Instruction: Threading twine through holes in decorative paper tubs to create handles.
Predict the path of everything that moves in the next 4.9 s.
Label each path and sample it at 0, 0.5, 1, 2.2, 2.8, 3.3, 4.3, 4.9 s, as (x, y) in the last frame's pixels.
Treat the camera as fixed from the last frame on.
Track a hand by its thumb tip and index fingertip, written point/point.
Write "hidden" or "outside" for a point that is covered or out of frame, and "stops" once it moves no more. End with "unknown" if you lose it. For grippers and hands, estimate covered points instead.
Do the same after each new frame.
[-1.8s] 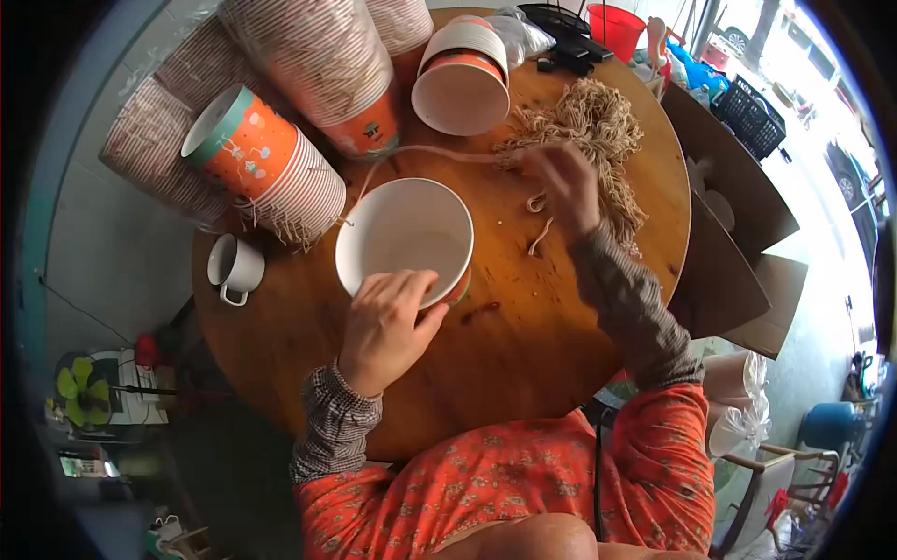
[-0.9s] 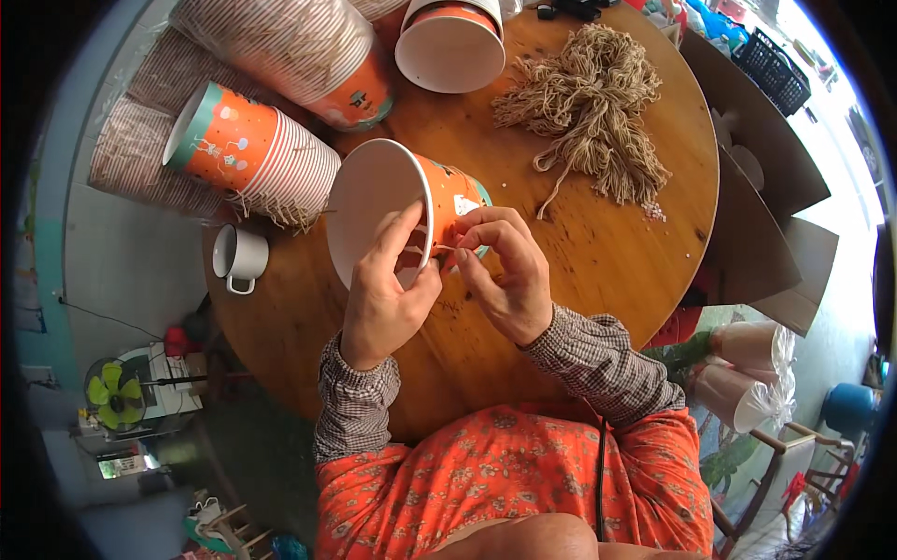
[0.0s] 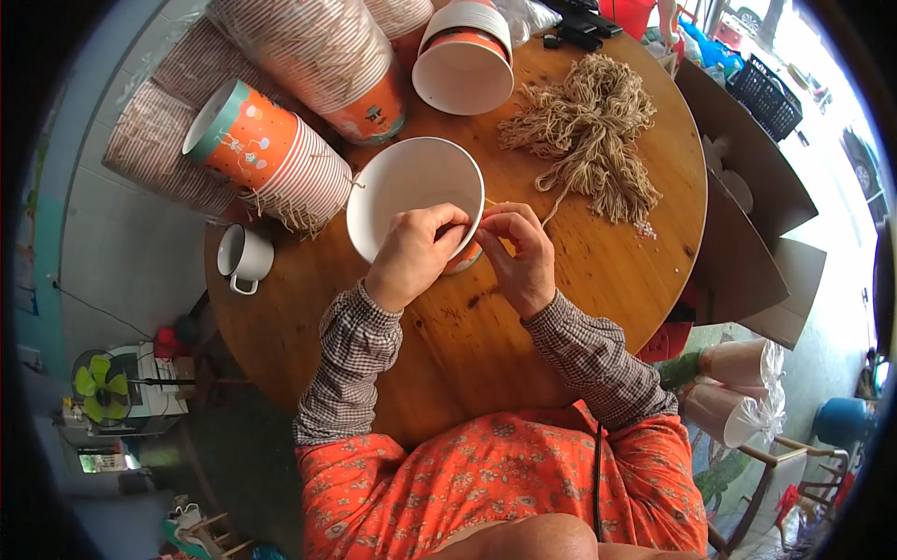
orange Halloween paper tub: (418, 200) (402, 204) (405, 203) (398, 209) (392, 213) (385, 217) (374, 207) (387, 207)
strand of tan twine: (479, 217) (458, 207) (462, 198) (470, 237) (446, 269) (469, 202) (425, 215) (441, 219)
left hand: (462, 225)/(466, 219) (453, 206)/(452, 198) (466, 221)/(462, 211) (453, 247)/(446, 242) (432, 264)/(425, 260) (430, 260)/(424, 256) (417, 220)/(426, 213) (432, 224)/(441, 224)
right hand: (476, 237)/(484, 224) (464, 210)/(464, 195) (490, 180)/(481, 183) (476, 187)/(478, 198) (459, 201)/(463, 209) (474, 168)/(475, 170) (446, 167)/(443, 165) (452, 223)/(450, 211)

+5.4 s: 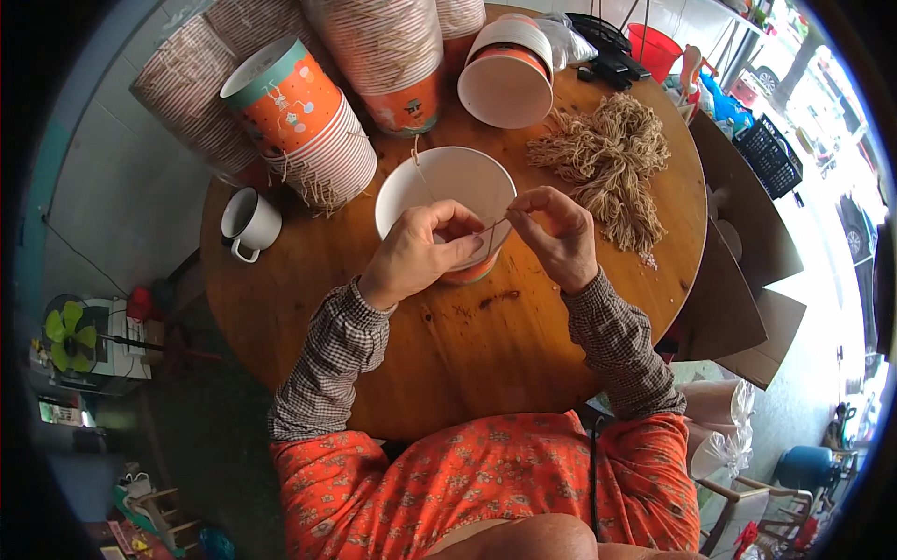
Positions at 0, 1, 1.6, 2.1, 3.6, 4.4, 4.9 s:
orange Halloween paper tub: (447, 207) (446, 210) (447, 207) (444, 204) (431, 207) (424, 212) (433, 213)
strand of tan twine: (492, 227) (480, 228) (479, 223) (479, 227) (460, 207) (451, 201) (454, 191)
left hand: (484, 232)/(481, 233) (468, 223)/(478, 230) (473, 229)/(483, 229) (477, 233)/(475, 226) (481, 244)/(479, 233) (437, 255)/(437, 251) (447, 253)/(443, 244)
right hand: (509, 219)/(512, 211) (493, 249)/(494, 234) (490, 242)/(492, 222) (491, 240)/(500, 231) (505, 220)/(507, 209) (465, 227)/(470, 211) (461, 247)/(458, 222)

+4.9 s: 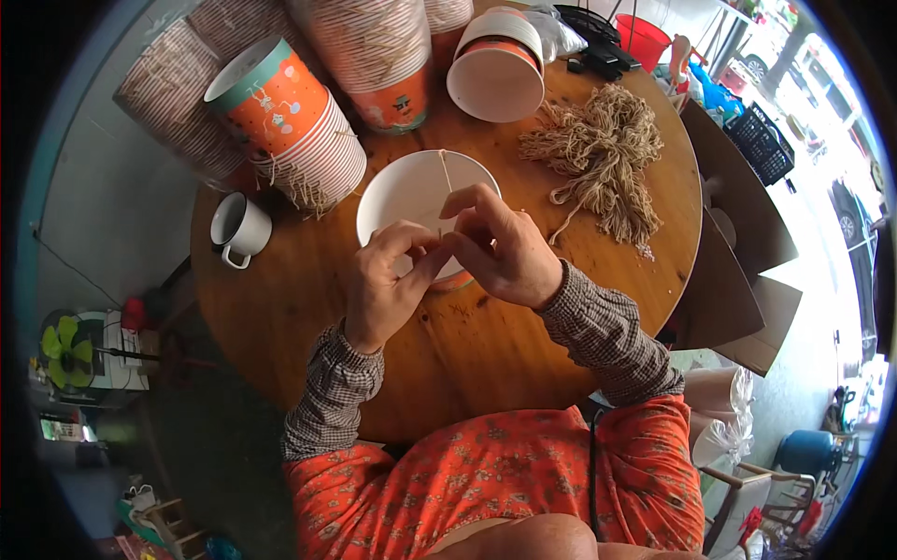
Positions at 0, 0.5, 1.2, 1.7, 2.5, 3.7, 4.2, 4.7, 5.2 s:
orange Halloween paper tub: (428, 211) (441, 209) (425, 183) (250, 56) (288, 90) (268, 95) stops
orange Halloween paper tub: (496, 81) (496, 81) (496, 81) (496, 81) (496, 81) (444, 182) (443, 166) stops
strand of tan twine: (448, 188) (512, 193) (433, 228) (202, 114) hidden hidden hidden hidden hidden
left hand: (443, 251)/(438, 243) (438, 273)/(436, 270) (406, 223)/(404, 218) (217, 113)/(221, 118) (295, 62)/(269, 43) (376, 191)/(369, 165) (454, 276)/(449, 249) (457, 257)/(467, 241) (451, 259)/(465, 282)
right hand: (457, 245)/(454, 220) (550, 150)/(552, 138) (494, 273)/(486, 238) (516, 241)/(515, 214) (516, 246)/(512, 222) (568, 159)/(572, 156) (565, 158)/(572, 159) (489, 247)/(487, 240) (483, 245)/(482, 246)

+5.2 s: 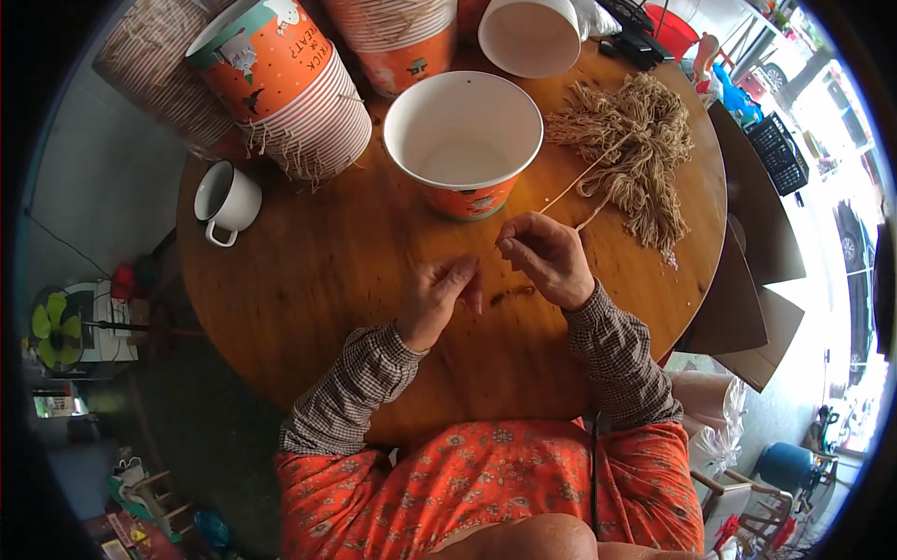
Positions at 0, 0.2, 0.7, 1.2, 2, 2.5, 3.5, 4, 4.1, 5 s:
orange Halloween paper tub: (464, 141) (464, 141) (464, 141) (464, 141) (422, 188) (428, 192) (385, 240) (400, 243) (409, 230) (545, 256)
strand of tan twine: (559, 196) (557, 205) (550, 207) (555, 210) (553, 220) (559, 217) (545, 218) (553, 222) (564, 220) (587, 228)
left hand: (464, 253)/(477, 278) (460, 254)/(460, 263) (461, 261)/(458, 257) (459, 258)/(462, 253) (450, 247)/(451, 218) (450, 253)/(459, 220) (440, 255)/(441, 247) (394, 208)/(403, 202) (408, 197)/(420, 192) (575, 244)/(580, 228)
right hand: (503, 241)/(501, 240) (497, 247)/(495, 245) (485, 261)/(486, 256) (478, 263)/(480, 264) (485, 249)/(487, 245) (483, 247)/(485, 245) (467, 265)/(473, 245) (469, 256)/(467, 244) (477, 250)/(474, 236) (589, 227)/(600, 191)

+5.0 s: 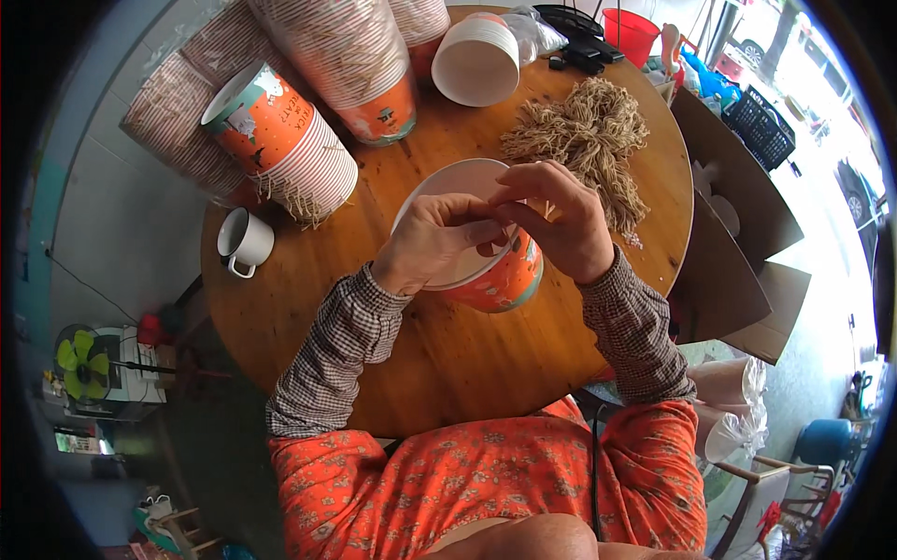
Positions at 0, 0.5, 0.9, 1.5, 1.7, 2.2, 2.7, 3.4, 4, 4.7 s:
strand of tan twine: (505, 213) (510, 199) (514, 196) (528, 199) (530, 204) (535, 233) (545, 251) (525, 226) (529, 229) (533, 236)
left hand: (497, 228)/(505, 217) (498, 203)/(506, 203) (507, 200)/(512, 202) (525, 208)/(528, 205) (526, 213)/(528, 210) (506, 228)/(513, 229) (529, 236)/(539, 232) (518, 218)/(518, 217) (518, 229)/(520, 225) (513, 214)/(525, 214)
right hand: (506, 212)/(504, 180) (520, 227)/(520, 198) (526, 212)/(530, 198) (536, 215)/(539, 197) (540, 216)/(545, 200) (551, 216)/(556, 207) (534, 226)/(535, 213) (534, 238)/(542, 230) (542, 235)/(546, 225) (538, 230)/(546, 219)

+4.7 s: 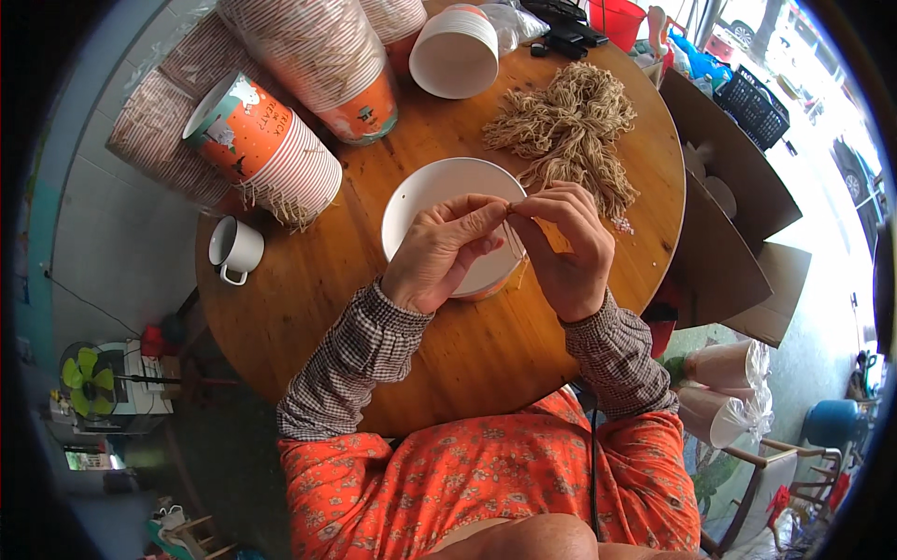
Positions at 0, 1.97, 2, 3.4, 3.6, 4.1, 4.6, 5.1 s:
orange Halloween paper tub: (455, 228) (455, 223) (455, 224) (433, 335) (437, 329) (432, 338) (437, 329) (393, 235)
strand of tan twine: (512, 227) (542, 226) (543, 223) (431, 242) (448, 247) (436, 249) (456, 278) (401, 166)
left hand: (489, 205)/(503, 205) (515, 258)/(505, 256) (514, 259)/(504, 258) (430, 246)/(447, 240) (445, 254)/(454, 245) (420, 252)/(413, 251) (501, 338)/(470, 302) (421, 283)/(420, 261)
right hand: (517, 221)/(523, 208) (615, 111)/(617, 102) (615, 107)/(620, 99) (478, 302)/(459, 289) (470, 252)/(463, 229) (446, 250)/(444, 241) (494, 163)/(491, 168) (497, 248)/(497, 243)

